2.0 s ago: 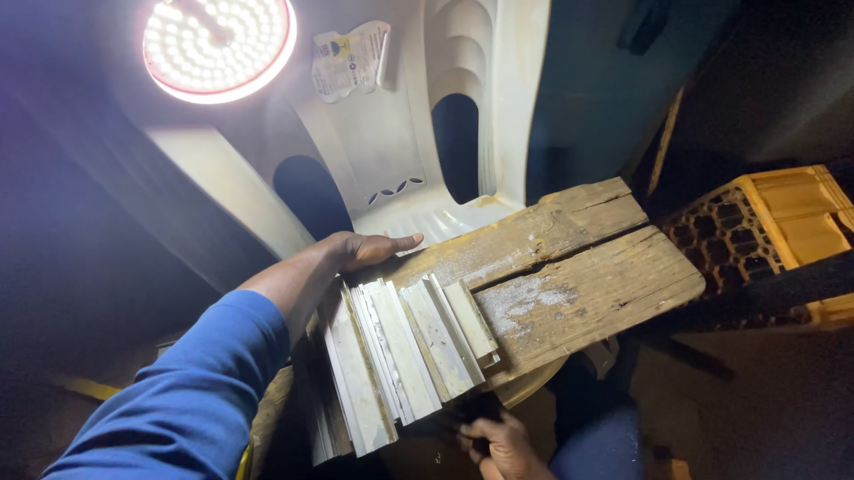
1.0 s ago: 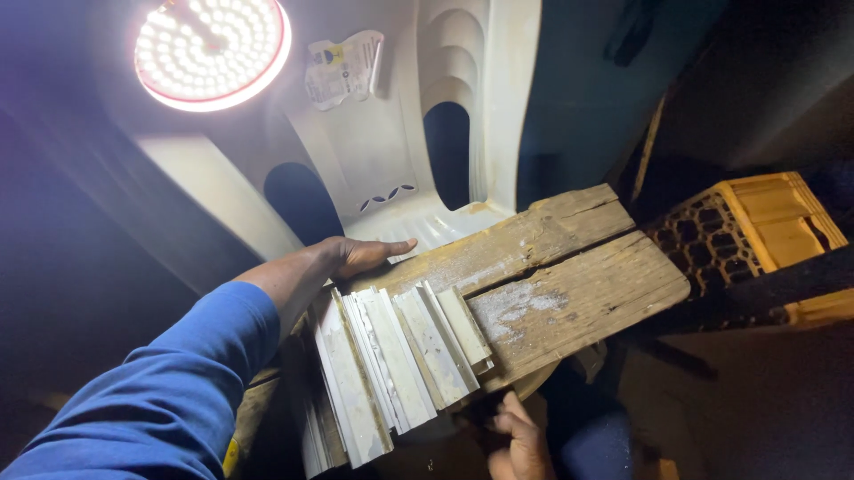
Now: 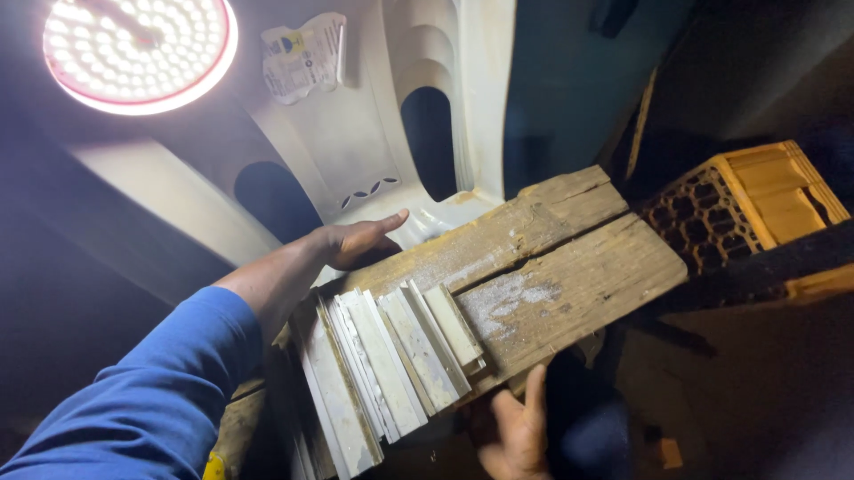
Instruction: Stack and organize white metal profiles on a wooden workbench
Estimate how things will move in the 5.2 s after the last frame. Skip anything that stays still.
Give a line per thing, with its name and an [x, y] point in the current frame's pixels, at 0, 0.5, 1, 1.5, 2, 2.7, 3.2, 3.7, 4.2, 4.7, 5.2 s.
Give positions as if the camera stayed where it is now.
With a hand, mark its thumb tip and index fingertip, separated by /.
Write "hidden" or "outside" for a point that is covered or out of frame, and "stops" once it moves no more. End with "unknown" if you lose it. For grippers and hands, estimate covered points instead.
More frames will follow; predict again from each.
short white metal profile with a hole: hidden [429, 229] [411, 221] [433, 193] [481, 281] [296, 362] [283, 390] [394, 402] [449, 342] [456, 349] [456, 349]
left hand: [406, 210]/[412, 267] [425, 240]/[409, 260] [401, 210]/[404, 200] [430, 164]/[421, 165] [467, 246]/[445, 222] [220, 341]/[218, 316] [248, 344]/[222, 326] [358, 356]/[339, 331] [304, 387]/[322, 358] [257, 372]/[252, 338] [225, 389]/[247, 362]
right hand: [542, 369]/[455, 372] [583, 365]/[506, 333] [568, 382]/[510, 383] [561, 391]/[538, 387] [458, 326]/[490, 281] [356, 391]/[371, 344] outside/[351, 396] [403, 452]/[424, 374] [446, 369]/[478, 325] [476, 322]/[489, 314] [494, 353]/[512, 324]

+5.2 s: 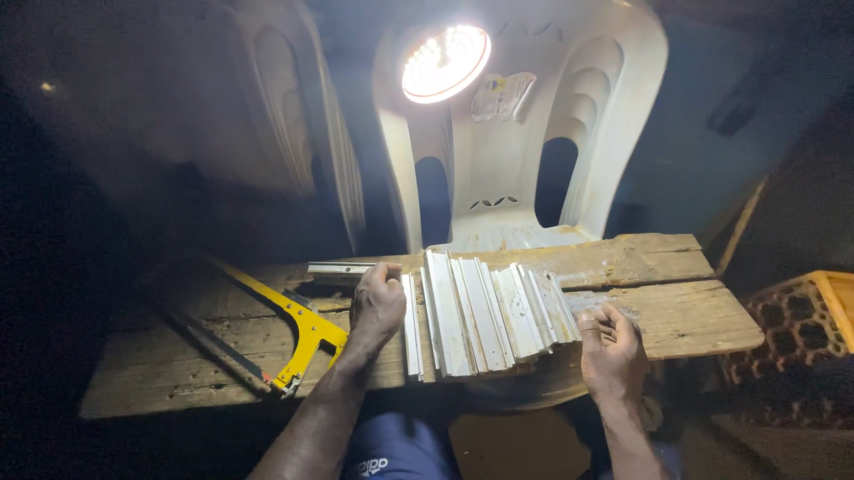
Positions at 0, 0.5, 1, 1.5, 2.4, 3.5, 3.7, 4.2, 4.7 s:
left hand: [390, 282]/[401, 274] [398, 282]/[394, 291] [441, 305]/[419, 278] [481, 322]/[456, 287] [476, 323]/[456, 282] stops
right hand: [587, 317]/[603, 307] [589, 327]/[602, 320] [609, 328]/[609, 319] [592, 343]/[598, 322] [591, 363]/[603, 317] [592, 365]/[599, 322] [587, 366]/[590, 331] [588, 360]/[586, 328] [589, 368]/[587, 331]

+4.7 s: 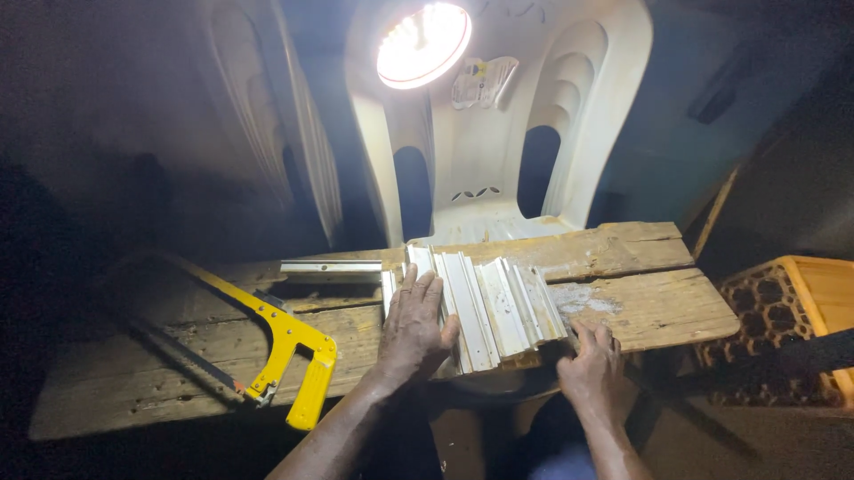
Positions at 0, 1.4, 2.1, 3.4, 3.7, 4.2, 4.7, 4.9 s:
short white metal profile with a hole: [540, 304] [536, 299] [589, 313] [562, 315] [565, 312] [573, 318] [570, 312] [566, 310]
left hand: [454, 320]/[439, 279] [455, 317]/[439, 282] [453, 316]/[439, 279] [452, 318]/[439, 278] [454, 316]/[439, 276] [448, 307]/[454, 298] [459, 317]/[441, 275] [456, 316]/[439, 275]
right hand: [573, 362]/[570, 324] [536, 320]/[558, 302] [584, 334]/[607, 319] [562, 342]/[573, 315] [561, 338]/[584, 312] [567, 345]/[596, 311] [566, 338]/[593, 313] [560, 335]/[587, 315]

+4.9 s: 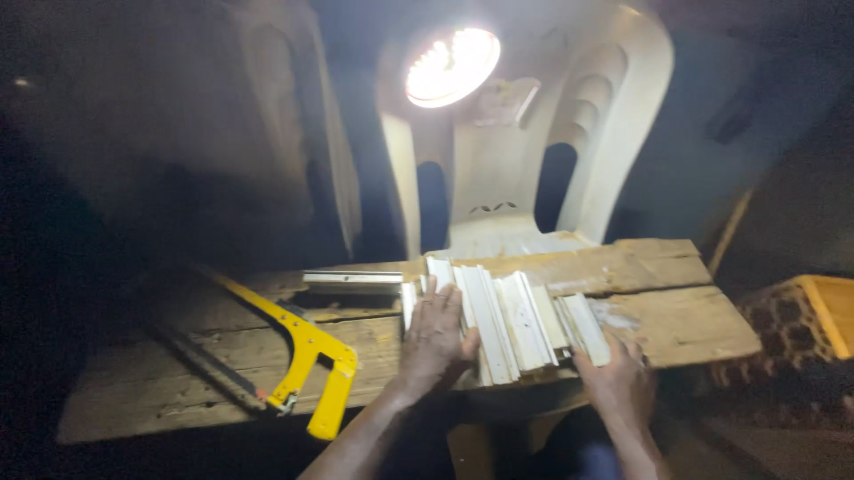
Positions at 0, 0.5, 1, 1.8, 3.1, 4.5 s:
short cream metal profile: [550, 317] [550, 317] [550, 317] [547, 314] [616, 325] hidden
right hand: [577, 353]/[604, 333] [578, 357]/[604, 335] [577, 355]/[603, 331] [561, 332]/[570, 334] [629, 346]/[638, 345] [642, 313]/[646, 327]

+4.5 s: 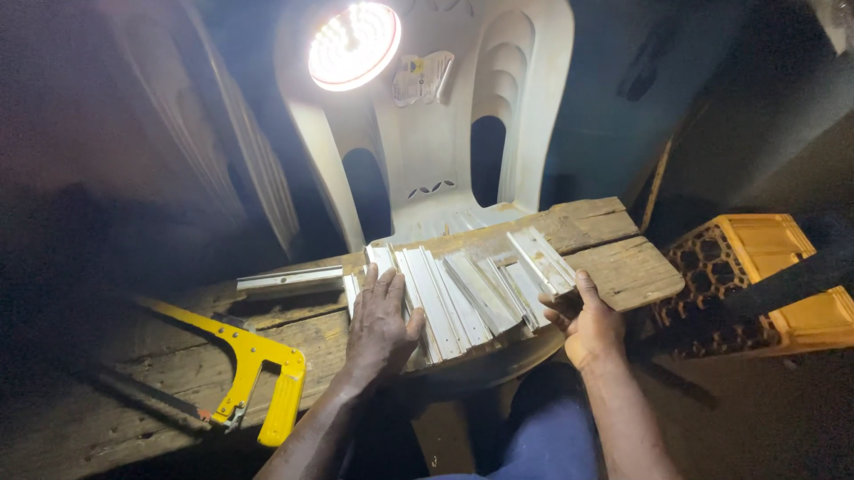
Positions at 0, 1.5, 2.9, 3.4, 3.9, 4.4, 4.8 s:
short white metal profile with a hole: [520, 293] [520, 293] [520, 293] [530, 288] [564, 280] stops
short cream metal profile: hidden [559, 286] [565, 278] [600, 267] stops
short grooved metal profile: [540, 261] [583, 279] [620, 262] stops
wide speckled white metal profile: [480, 291] [480, 291] [480, 291] [480, 291] [484, 287] [566, 264] [576, 264]
right hand: [574, 270]/[581, 283] [599, 302]/[599, 285] [572, 289]/[570, 274] [539, 304]/[538, 287] [495, 320]/[512, 292] [569, 296]/[589, 273] [514, 298]/[514, 285]

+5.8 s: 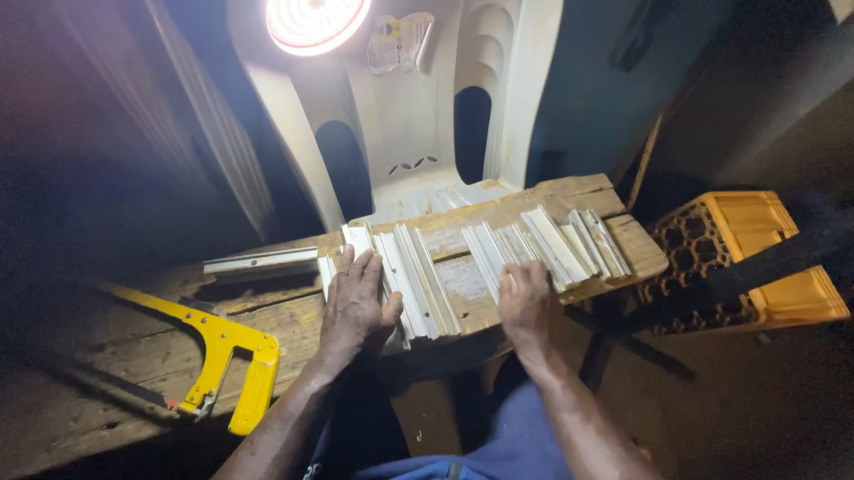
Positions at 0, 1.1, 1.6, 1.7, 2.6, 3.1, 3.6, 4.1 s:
ribbed white metal profile: [487, 260] [479, 282] stops
long cream metal channel profile: [415, 281] [415, 281] [480, 246] [504, 236] [491, 242] stops
long white metal profile with a hole: [403, 285] [403, 285] [403, 285] [403, 285] [409, 282] [431, 272] stops
long wide white metal profile: [363, 249] [363, 249] [363, 249] [363, 249] [363, 249] [371, 283] [433, 255] [402, 264]
left hand: [401, 298]/[379, 259] [401, 296]/[380, 257] [400, 297]/[380, 257] [400, 295]/[380, 257] [382, 294]/[379, 260] [350, 274]/[349, 233] [345, 267]/[335, 231] [325, 262]/[318, 233]
right hand: [502, 277]/[505, 271] [454, 290]/[471, 278] [484, 280]/[498, 256] [502, 275]/[518, 251] [431, 297]/[439, 284] [367, 322]/[390, 288] [433, 301]/[450, 264] [353, 335]/[388, 285]

